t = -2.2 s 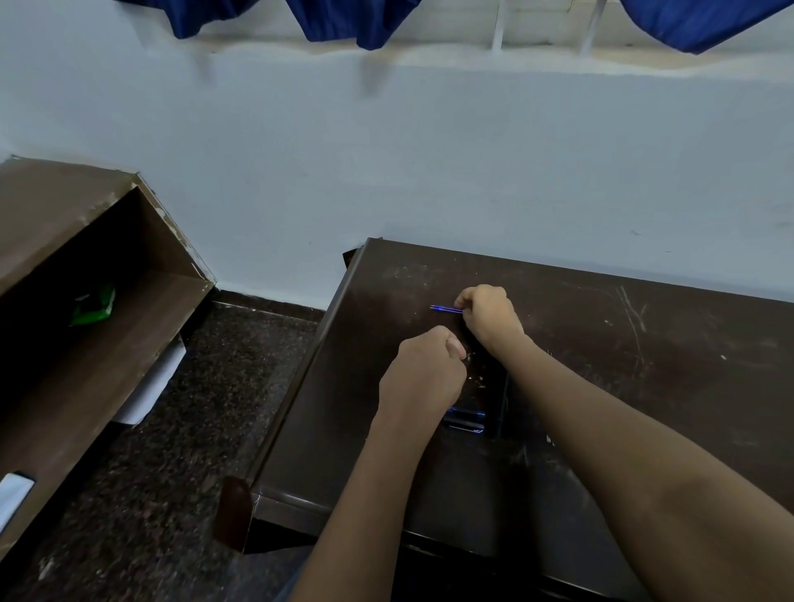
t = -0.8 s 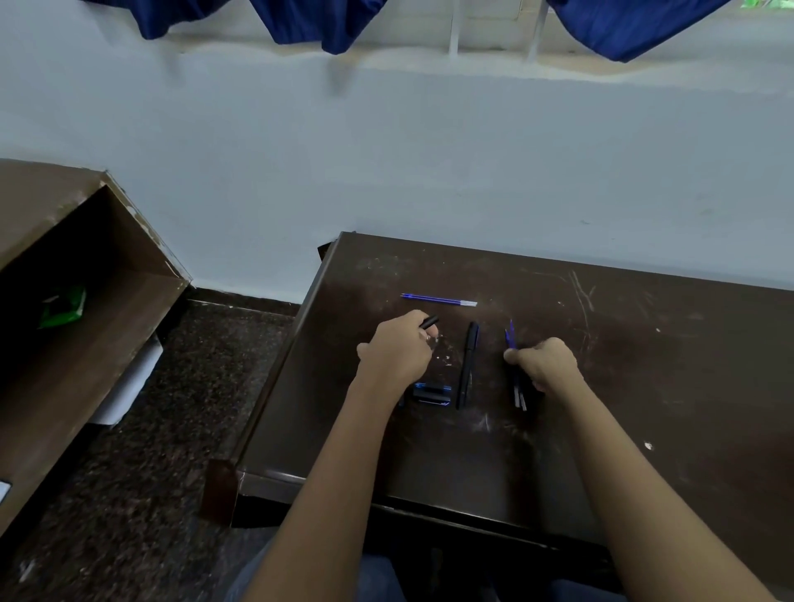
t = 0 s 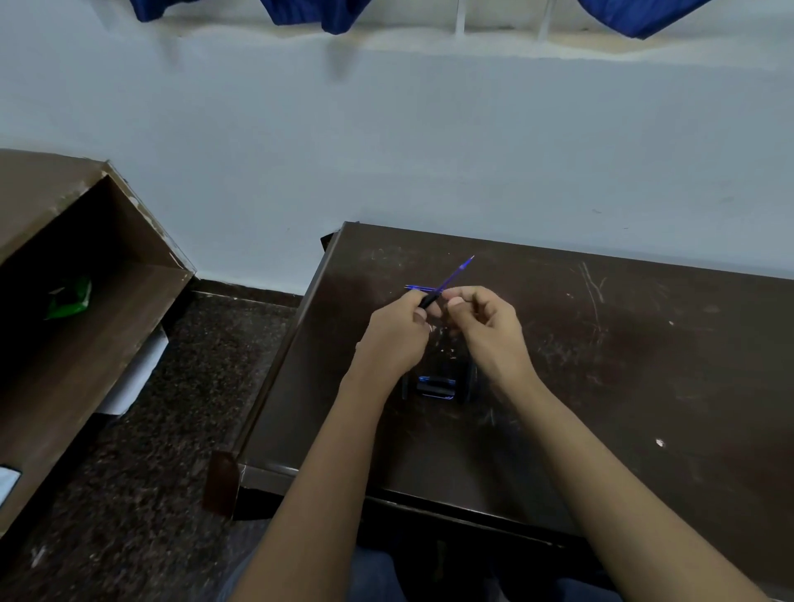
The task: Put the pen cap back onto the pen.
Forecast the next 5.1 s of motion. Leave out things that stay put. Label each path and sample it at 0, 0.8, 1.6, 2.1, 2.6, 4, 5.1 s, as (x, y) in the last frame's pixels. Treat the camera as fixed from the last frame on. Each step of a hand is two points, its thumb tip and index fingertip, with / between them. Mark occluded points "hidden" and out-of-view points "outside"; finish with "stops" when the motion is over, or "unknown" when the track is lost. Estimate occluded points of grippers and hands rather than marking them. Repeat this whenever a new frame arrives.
black pen grip with blue tip: (437, 381) hidden (487, 269) (465, 282) (460, 284) (457, 286) (459, 290)
left hand: (417, 309)/(438, 314) (412, 307)/(440, 309) (423, 305)/(443, 308) (431, 295)/(442, 319) (432, 296)/(436, 314) (440, 290)/(432, 312) (434, 307)/(444, 319)
right hand: (454, 303)/(444, 299) (431, 361)/(432, 353) (486, 263)/(482, 263) (469, 274)/(463, 271) (465, 277)/(457, 273) (456, 279)/(450, 281) (454, 283)/(447, 279)

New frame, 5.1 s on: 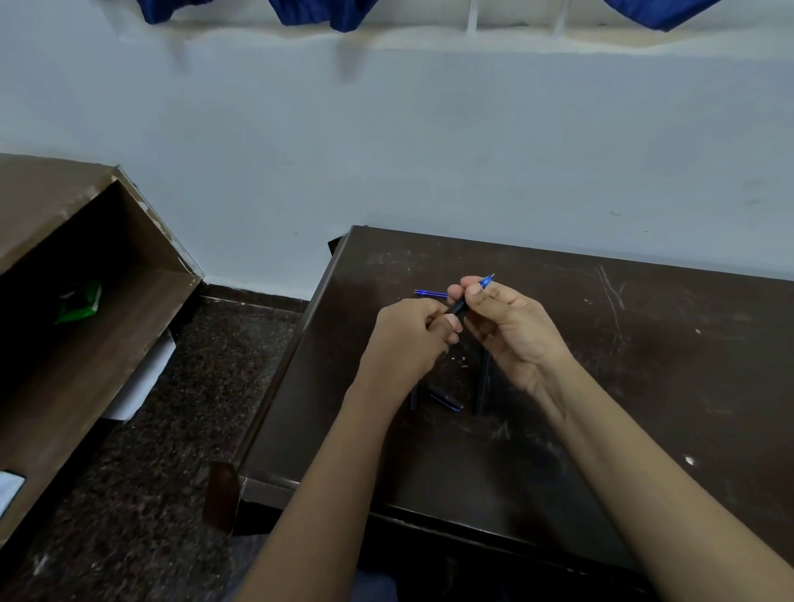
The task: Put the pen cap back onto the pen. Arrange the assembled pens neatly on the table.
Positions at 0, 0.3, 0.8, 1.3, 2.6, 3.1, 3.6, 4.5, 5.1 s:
black pen barrel: (449, 315) (431, 315) (427, 307) (431, 310) (449, 345) (473, 356) (482, 361) (476, 379) (476, 379)
black pen grip with blue tip: (473, 294) (461, 294) (452, 290) (456, 297) (453, 331) hidden hidden hidden hidden
black pen cap with blue clip: (445, 398) (445, 398) (474, 348) (506, 292) (463, 321) (474, 332) (484, 334) (478, 336) (478, 336)
black pen barrel: (413, 401) (413, 401) (413, 401) (413, 401) (413, 401) (413, 401) (413, 401) (435, 372) (450, 353)
black pen cap with blue clip: hidden hidden hidden hidden hidden (420, 330) (420, 330) (443, 339) (461, 346)
left hand: (446, 313)/(456, 325) (439, 310)/(439, 318) (427, 304)/(427, 313) (421, 304)/(429, 311) (450, 351)/(443, 338) (474, 360)/(454, 344) (471, 357)/(473, 331) (437, 336)/(412, 316) (443, 352)/(441, 343)
right hand: (466, 287)/(459, 282) (464, 287)/(456, 287) (438, 393)/(440, 378) (508, 292)/(491, 281) (500, 318)/(495, 293) (487, 375)/(499, 327) (488, 376)/(497, 329) (497, 368)/(503, 329) (467, 326)/(468, 339)

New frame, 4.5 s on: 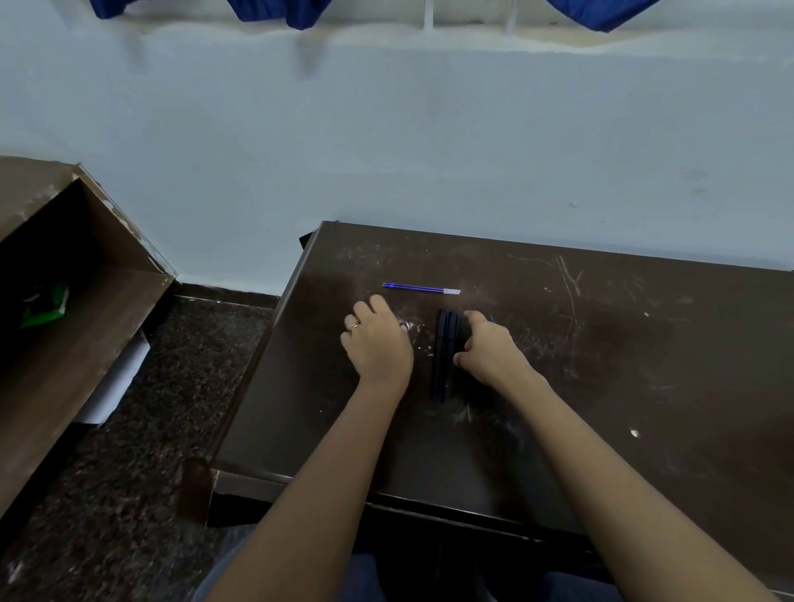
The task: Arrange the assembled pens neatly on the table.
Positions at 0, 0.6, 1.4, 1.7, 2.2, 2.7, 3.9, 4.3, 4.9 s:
black pen barrel: (397, 359) (409, 342) (407, 327) (406, 321) (387, 319) (380, 307) (409, 307) stops
black pen grip with blue tip: hidden hidden hidden hidden (394, 312) (385, 295) (419, 289) stops
black pen cap with blue clip: (407, 329) (422, 335) (422, 321) (421, 315) (441, 313) (402, 374) stops
left hand: (403, 326)/(378, 308) (406, 341)/(405, 333) (420, 312)/(422, 324) (421, 309)/(417, 319) (384, 310)/(383, 334) (375, 297)/(376, 322) (403, 297)/(414, 329) (401, 297)/(409, 327) (400, 302)/(406, 329)
right hand: (459, 355)/(465, 318) (427, 316)/(430, 328) (423, 298)/(436, 326) (423, 294)/(428, 315) (451, 313)/(443, 309) (407, 370)/(411, 361) (422, 291)/(407, 279) (426, 291)/(420, 279) (414, 295)/(407, 293)

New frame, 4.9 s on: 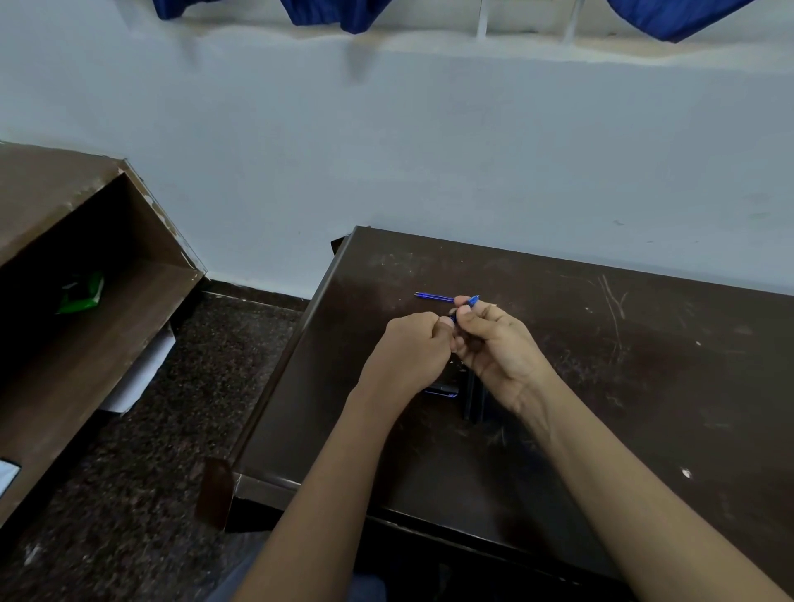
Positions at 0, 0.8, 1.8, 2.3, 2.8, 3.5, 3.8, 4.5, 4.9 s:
black pen grip with blue tip: (465, 308) (464, 308) (478, 299) (436, 362) (427, 377) (435, 378) stops
blue ink refill: hidden hidden (447, 315) (410, 286) (410, 294) (431, 284) (450, 260) (436, 306) (437, 300)
left hand: (440, 314)/(445, 342) (447, 315)/(451, 335) (430, 319)/(447, 328) (391, 302)/(413, 305) (396, 308)/(417, 311) (418, 311)/(427, 318) (413, 320)/(429, 321) (407, 323)/(421, 322) (409, 326)/(422, 326)
right hand: (456, 308)/(450, 305) (456, 317)/(451, 302) (468, 297)/(462, 282) (445, 372)/(438, 360) (441, 372)/(429, 367) (427, 302)/(416, 296) (461, 271)/(448, 265) (463, 305)/(453, 306) (456, 302)/(456, 288)

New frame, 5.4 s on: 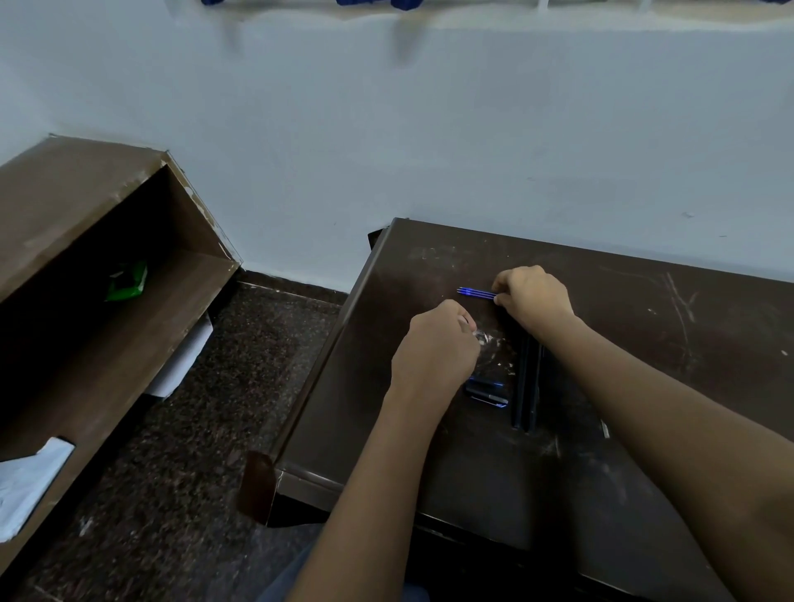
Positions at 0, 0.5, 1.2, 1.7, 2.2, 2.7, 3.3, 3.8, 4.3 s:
black pen barrel: hidden hidden hidden (482, 324) (487, 326) (460, 289) (469, 301) (468, 305) (469, 314)
black pen grip with blue tip: (486, 384) (486, 384) (486, 384) (486, 384) (486, 384) (486, 384) (478, 385) (488, 353) (581, 278)
blue ink refill: (604, 427) (604, 427) (606, 391) (603, 306) (588, 293) (500, 264) (512, 277) (513, 286) (519, 298)
blue ink refill: (485, 297) (483, 297) (535, 307) stops
left hand: (459, 326)/(472, 327) (458, 325)/(470, 325) (459, 311)/(468, 329) (471, 321)/(489, 338) (480, 320)/(498, 341) (450, 288)/(471, 299) (459, 295)/(478, 306) (459, 301)/(476, 311) (463, 309)/(481, 317)
right hand: (499, 295)/(497, 289) (497, 294)/(498, 288) (584, 384)/(609, 367) (584, 301)/(573, 312) (561, 290)/(552, 284) (495, 349)/(489, 338) (487, 383)/(484, 367) (495, 357)/(489, 343) (567, 271)/(562, 273)

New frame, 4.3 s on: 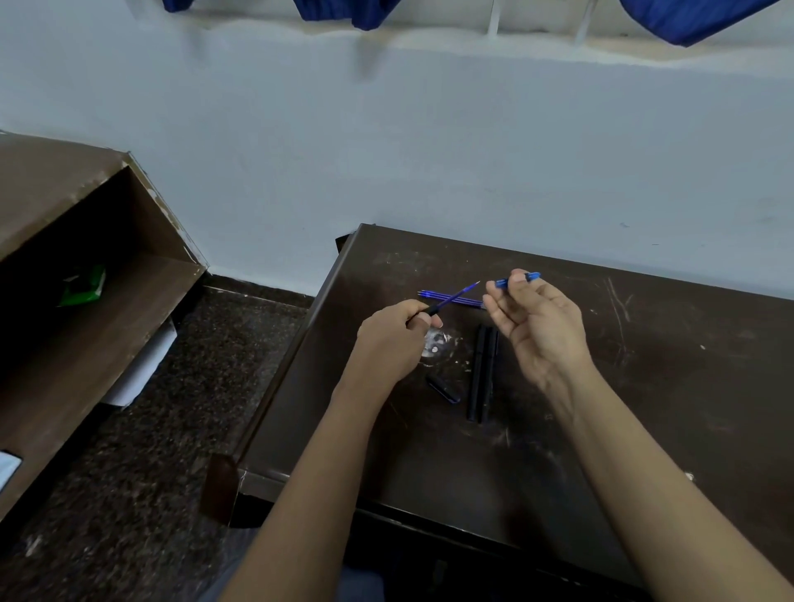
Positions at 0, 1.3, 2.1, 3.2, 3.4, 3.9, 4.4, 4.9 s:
black pen barrel: (424, 314) (441, 316) (442, 315) (445, 311) (441, 317) stops
black pen grip with blue tip: (519, 279) (472, 295) (471, 295) (472, 294) (468, 296) (466, 297) stops
left hand: (418, 309)/(436, 316) (438, 308)/(440, 328) (442, 300)/(435, 311) (440, 305)/(435, 310) (437, 311)/(439, 319) (436, 297)/(437, 314) (431, 305)/(443, 330) (436, 315)/(450, 337)
right hand: (510, 274)/(507, 275) (470, 296)/(463, 288) (468, 295)/(462, 287) (466, 297)/(460, 289) stops

